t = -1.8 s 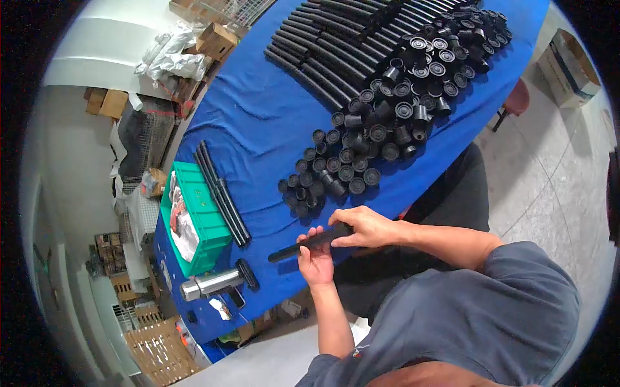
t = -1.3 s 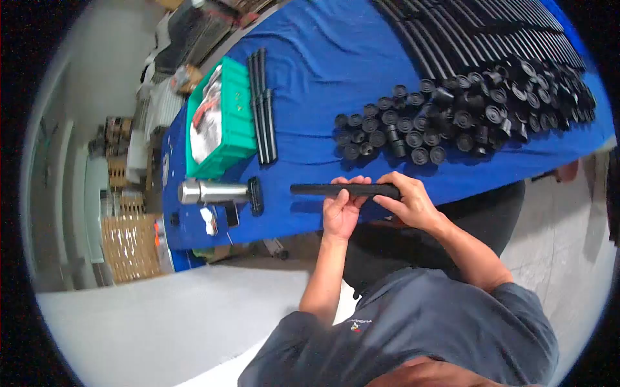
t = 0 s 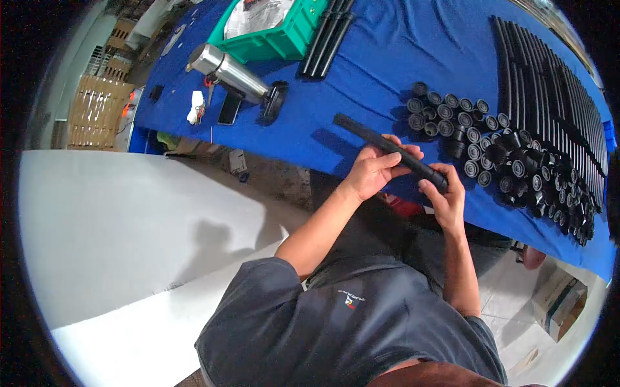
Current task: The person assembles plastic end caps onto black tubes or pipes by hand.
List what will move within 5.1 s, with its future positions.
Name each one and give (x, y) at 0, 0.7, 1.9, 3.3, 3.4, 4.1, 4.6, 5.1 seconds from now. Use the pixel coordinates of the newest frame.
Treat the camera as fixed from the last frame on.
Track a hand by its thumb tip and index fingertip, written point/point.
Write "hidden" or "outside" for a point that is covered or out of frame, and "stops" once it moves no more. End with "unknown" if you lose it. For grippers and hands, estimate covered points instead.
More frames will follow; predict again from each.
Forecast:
black tube with end cap: (392, 150) (398, 151) (405, 152) outside outside outside stops
left hand: (396, 154)/(399, 142) (399, 157)/(402, 142) (413, 166)/(413, 159) outside outside outside (388, 7)/(381, 10) (391, 64)/(386, 62)
right hand: (422, 182)/(430, 169) (422, 182)/(431, 171) (433, 177)/(435, 169) (369, 196)/(350, 191) (369, 196)/(351, 191) (368, 191)/(350, 185) (368, 199)/(359, 197) (359, 209)/(373, 203)

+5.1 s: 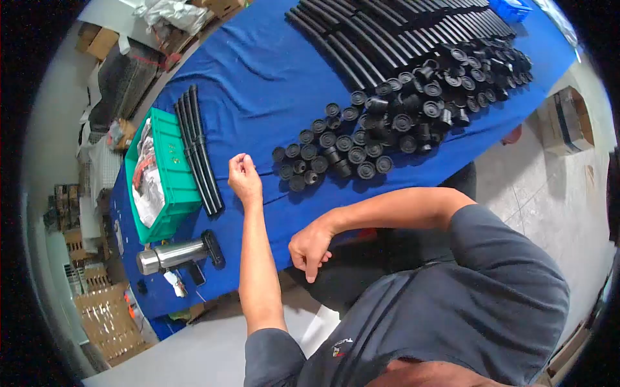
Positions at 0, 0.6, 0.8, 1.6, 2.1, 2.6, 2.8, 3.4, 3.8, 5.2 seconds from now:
bunch of black tubes: hidden hidden hidden outside outside outside outside outside outside (270, 233)
left hand: (247, 155)/(244, 156) (247, 156)/(245, 157) (248, 156)/(245, 156) (249, 155)/(246, 157) (250, 155)/(248, 157) (250, 154)/(248, 158) (249, 154)/(248, 157) (249, 155)/(248, 158) (248, 155)/(247, 157) (212, 233)/(223, 213)
right hand: (311, 283)/(319, 269) (334, 274)/(338, 265) (349, 260)/(348, 257) outside/(442, 8) (445, 1)/(441, 11) (446, 1)/(438, 12) outside/(437, 10) (433, 2)/(434, 9) outside/(431, 5) (228, 201)/(235, 202)

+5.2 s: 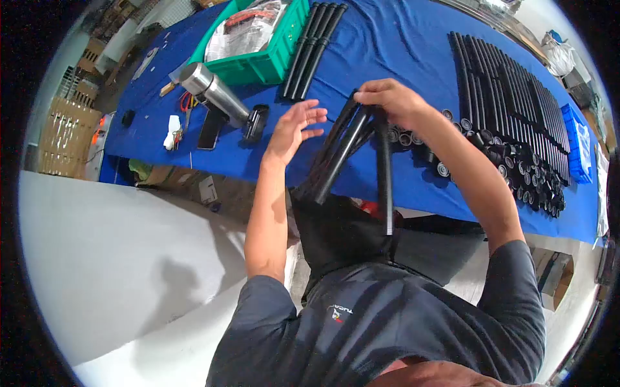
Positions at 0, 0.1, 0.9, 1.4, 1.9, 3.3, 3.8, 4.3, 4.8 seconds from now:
bunch of black tubes: (349, 150) (335, 153) (333, 137) (330, 128) (317, 131) stops
left hand: (302, 105)/(316, 103) (309, 126)/(315, 115) (334, 132)/(323, 112) (345, 146)/(342, 117) (355, 143)/(346, 116) stops
right hand: (355, 95)/(354, 101) (337, 101)/(338, 108) (335, 84)/(339, 85) (349, 76)/(353, 68) (517, 67)/(514, 68) (509, 89)/(510, 93) (507, 93)/(508, 93) (531, 99)/(528, 105) (526, 113)/(520, 117)

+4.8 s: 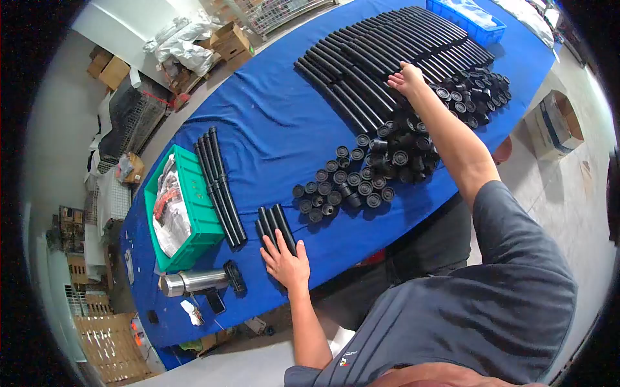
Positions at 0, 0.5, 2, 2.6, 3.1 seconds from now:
bunch of black tubes: (371, 58) (373, 57) (301, 110) (285, 265) (290, 247)
left hand: (300, 243)/(276, 231) (301, 243)/(276, 231) (297, 249)/(273, 235) (283, 262)/(267, 249) (291, 258)/(273, 246)
right hand: (400, 62)/(401, 69) (399, 63)/(397, 66) (344, 57)/(340, 65) (264, 226)/(272, 227) (267, 214)/(275, 210)

